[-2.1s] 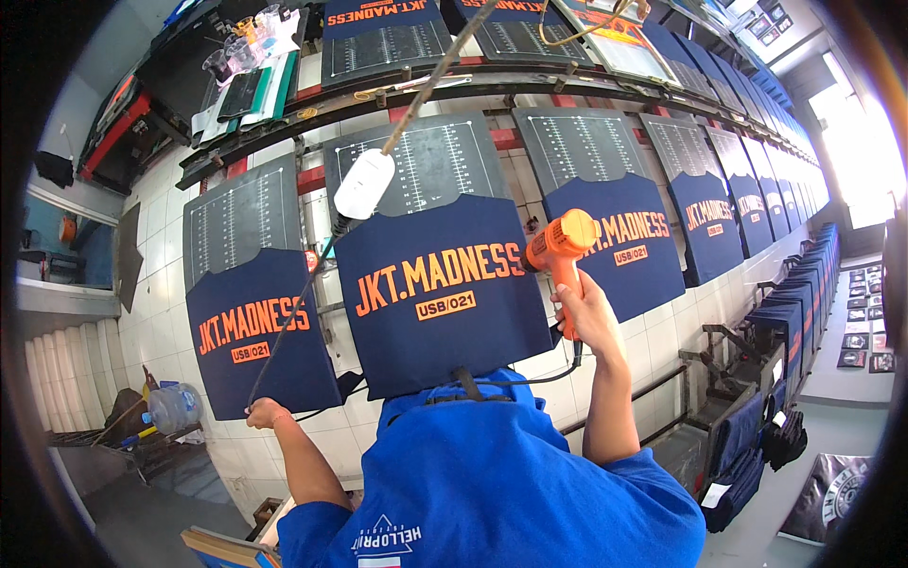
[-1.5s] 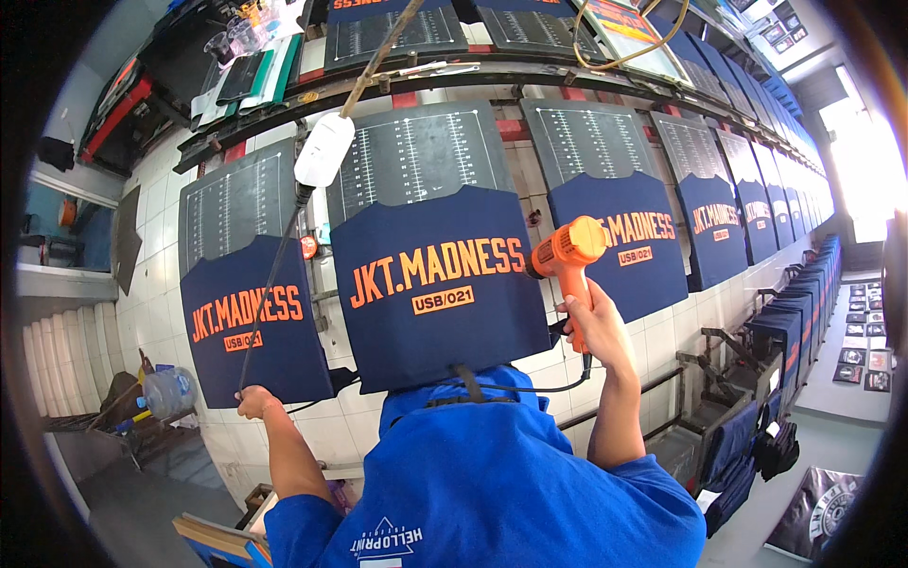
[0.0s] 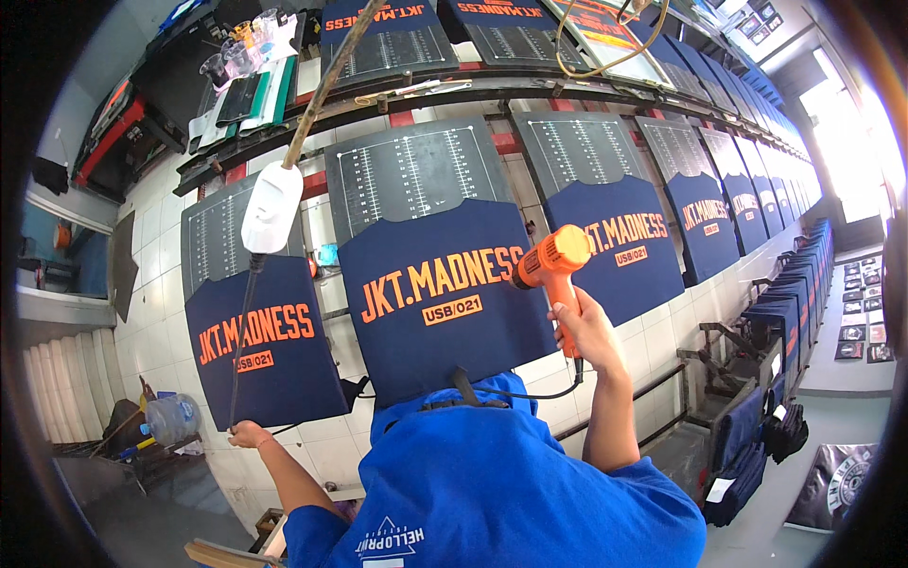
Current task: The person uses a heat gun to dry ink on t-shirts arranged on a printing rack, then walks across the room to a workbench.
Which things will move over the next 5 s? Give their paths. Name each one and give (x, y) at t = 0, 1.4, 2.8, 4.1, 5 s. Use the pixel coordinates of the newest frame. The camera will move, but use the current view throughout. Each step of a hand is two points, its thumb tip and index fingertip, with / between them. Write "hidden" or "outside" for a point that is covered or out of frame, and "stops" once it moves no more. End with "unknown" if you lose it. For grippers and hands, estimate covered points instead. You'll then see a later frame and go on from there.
orange heat gun: (556, 270) (514, 239) (497, 244) (460, 246) (448, 273)
black power cord with white socket: (240, 338) (279, 318) (279, 317) (284, 315) (296, 307)
right hand: (557, 306)/(554, 294) (518, 272)/(517, 267) (499, 288)/(502, 285) (466, 284)/(470, 280) (461, 319)/(463, 305)

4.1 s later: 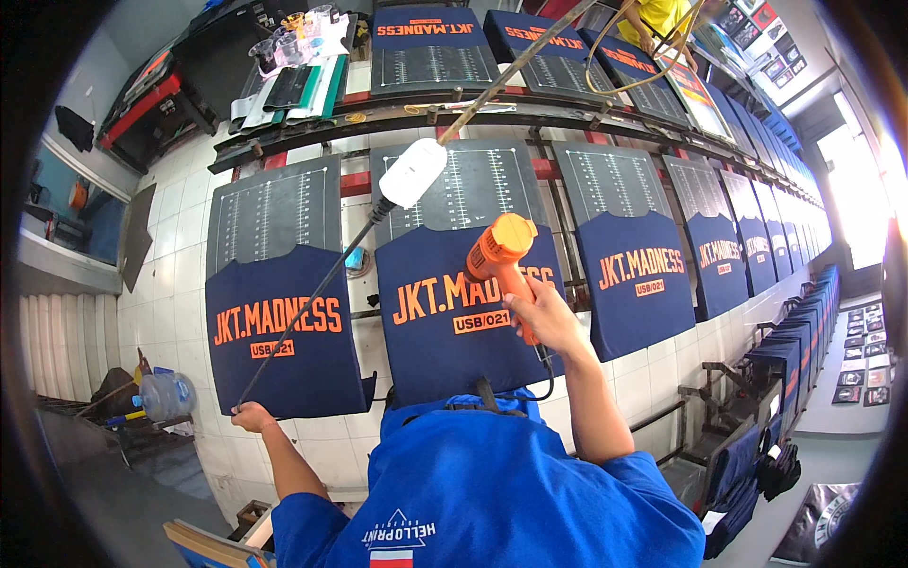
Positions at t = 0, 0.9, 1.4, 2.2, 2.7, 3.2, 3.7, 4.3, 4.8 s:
orange heat gun: (505, 260) (490, 285) (469, 263) (454, 271) (437, 261) (424, 268) (441, 303) (418, 298) (409, 299)
black power cord with white socket: (305, 310) (318, 303) (315, 305) (315, 300) (321, 310) (326, 280) (332, 289) (330, 284) (327, 280)
right hand: (508, 296)/(510, 293) (499, 329)/(499, 317) (478, 307)/(481, 305) (464, 316)/(466, 310) (447, 303)/(450, 299) (428, 307)/(434, 298) (445, 350)/(450, 337) (427, 344)/(431, 328) (421, 347)/(422, 336)

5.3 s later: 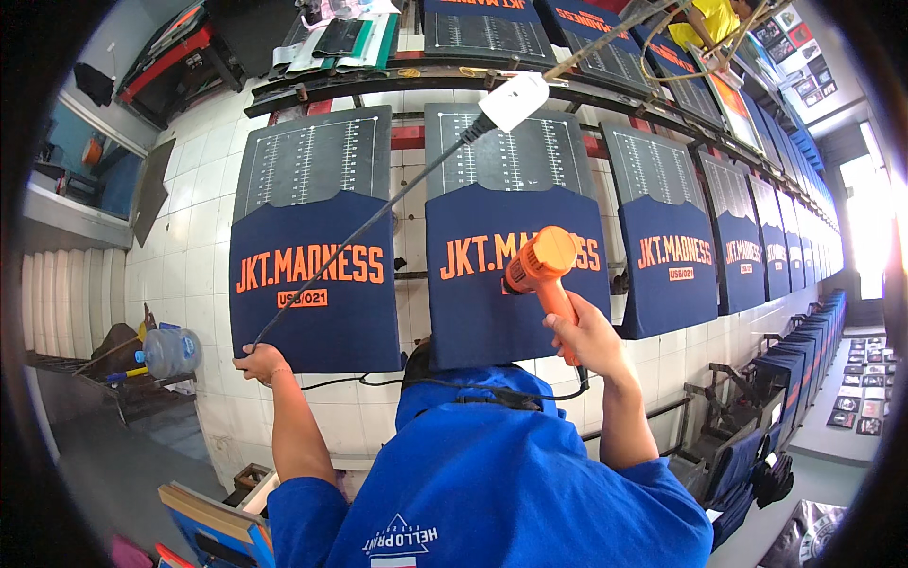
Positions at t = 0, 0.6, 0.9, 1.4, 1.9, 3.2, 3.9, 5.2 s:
orange heat gun: (545, 270) (553, 270) (566, 270) (588, 273) (572, 276) (359, 231) (366, 270) (322, 247)
black power cord with white socket: (355, 236) (350, 237) (348, 238) (344, 240) (347, 257) (316, 197) (338, 300) (397, 350)
right hand: (551, 320)/(550, 308) (555, 320)/(556, 309) (568, 317)/(567, 304) (589, 316)/(587, 305) (562, 319)/(568, 304) (340, 280)/(355, 270) (348, 320)/(366, 303) (312, 300)/(329, 286)

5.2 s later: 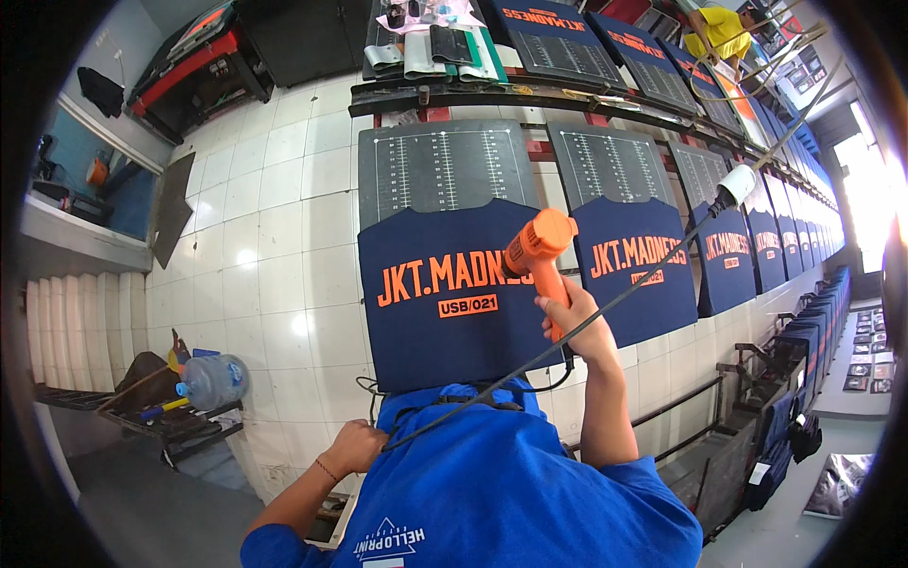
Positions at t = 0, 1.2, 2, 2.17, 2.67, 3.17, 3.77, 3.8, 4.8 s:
orange heat gun: (541, 251) (499, 240) (485, 238) (485, 265) (476, 257) (458, 247) (441, 270) (435, 271) (399, 240)
right hand: (541, 301)/(541, 288) (504, 290)/(504, 280) (490, 289)/(491, 281) (500, 315)/(498, 302) (486, 311)/(483, 296) (469, 298)/(470, 289) (459, 324)/(460, 316) (456, 325)/(458, 317) (416, 292)/(416, 271)

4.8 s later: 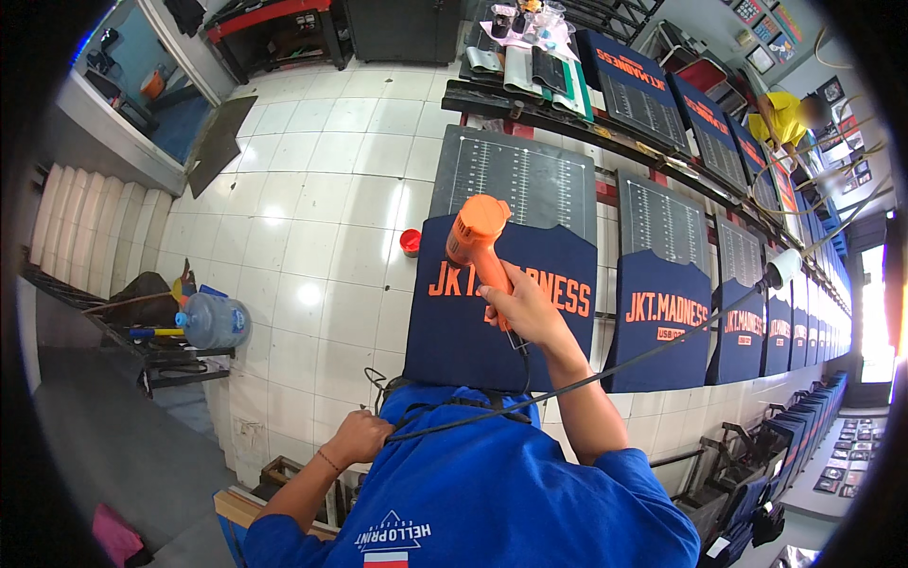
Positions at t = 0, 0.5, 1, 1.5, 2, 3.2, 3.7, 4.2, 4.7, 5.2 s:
orange heat gun: (477, 237) (487, 265) (479, 267) (448, 267) (454, 243) (523, 295) (524, 300) (550, 306) (573, 306) (541, 302)
black power cord with white socket: (587, 381) (587, 389) (591, 404) (594, 392) (595, 389) (584, 403) (582, 390) (582, 387) (543, 370) (540, 245)
left hand: (390, 442)/(381, 438) (389, 440)/(387, 440) (406, 444)/(408, 438) (402, 443)/(403, 438) (404, 447)/(405, 440) (390, 443)/(393, 439) (392, 445)/(385, 438) (385, 439)/(387, 433) (384, 430)/(374, 428) (362, 375)/(353, 372)
right hand: (482, 289)/(482, 270) (499, 317)/(497, 303) (496, 321)/(496, 309) (465, 319)/(465, 297) (467, 290)/(469, 273) (528, 352)/(527, 326) (531, 354)/(530, 334) (551, 358)/(552, 338) (564, 357)/(567, 341) (537, 342)/(522, 350)

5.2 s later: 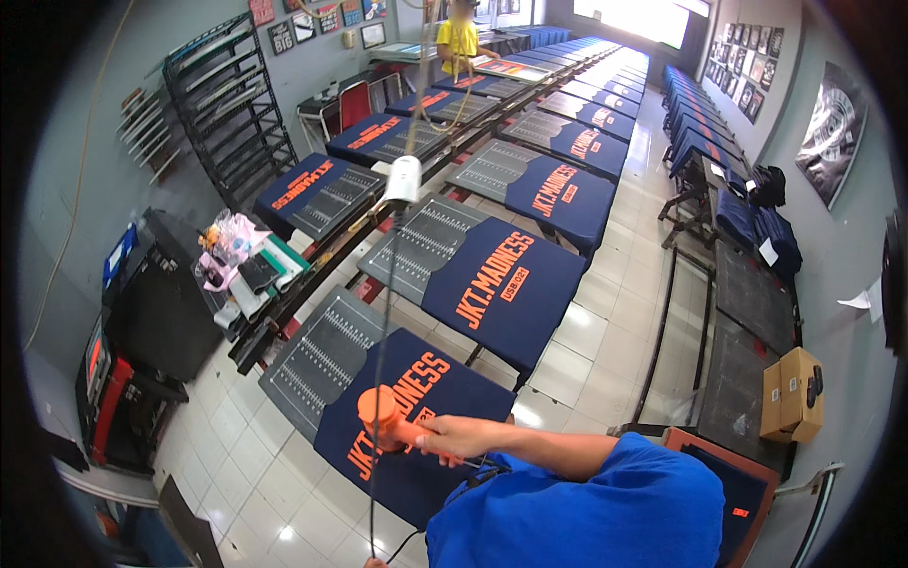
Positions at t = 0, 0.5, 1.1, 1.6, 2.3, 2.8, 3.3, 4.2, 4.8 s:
orange heat gun: (389, 419) (483, 348) (526, 323) (453, 352) (471, 330) (447, 366) (461, 362) (283, 472) hidden
black power cord with white socket: (382, 369) (391, 373) (407, 371) (422, 384) (383, 382) (423, 395) (408, 490) hidden hidden
left hand: (413, 554)/(410, 559) (405, 542)/(406, 547) (421, 513)/(415, 523) (413, 510)/(413, 514) (395, 520)/(396, 522) (405, 511)/(398, 512) (401, 543)/(387, 539) outside outside
right hand: (415, 439)/(424, 449) (491, 382)/(487, 384) (530, 377)/(503, 349) (472, 378)/(450, 377) (470, 347)/(458, 351) (447, 384)/(437, 388) (467, 385)/(474, 391) (268, 520)/(276, 511) (192, 505)/(199, 502)

